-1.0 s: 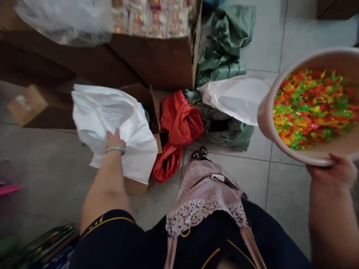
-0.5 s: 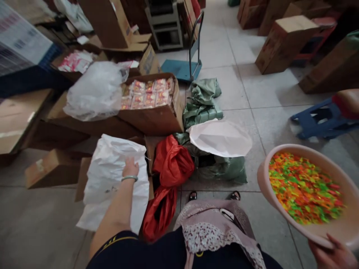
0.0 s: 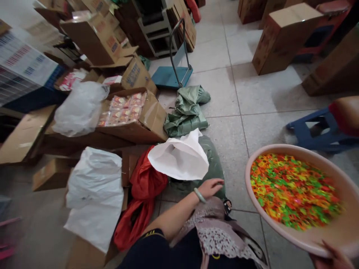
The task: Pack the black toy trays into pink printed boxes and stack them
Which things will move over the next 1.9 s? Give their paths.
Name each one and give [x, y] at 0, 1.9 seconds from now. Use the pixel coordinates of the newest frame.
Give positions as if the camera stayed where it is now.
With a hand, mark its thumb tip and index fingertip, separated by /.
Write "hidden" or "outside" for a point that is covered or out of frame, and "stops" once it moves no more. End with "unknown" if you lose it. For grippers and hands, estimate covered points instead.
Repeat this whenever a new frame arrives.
pale pink basin of orange, yellow and green toys: [303, 197] outside
left hand: [221, 188]/[224, 183] outside
right hand: [318, 243]/[322, 229] outside

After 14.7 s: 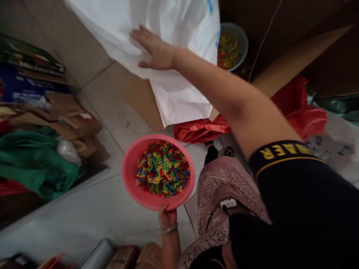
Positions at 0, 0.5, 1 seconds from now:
white woven sack with blue lettering: [171, 49] [188, 92] [188, 92]

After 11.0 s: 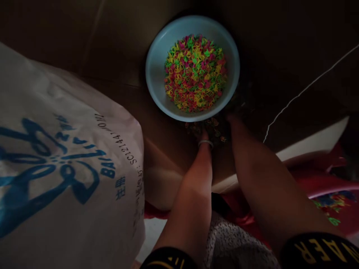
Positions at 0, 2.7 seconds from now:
right hand: [223, 111]/[229, 109] [217, 148]/[209, 164]

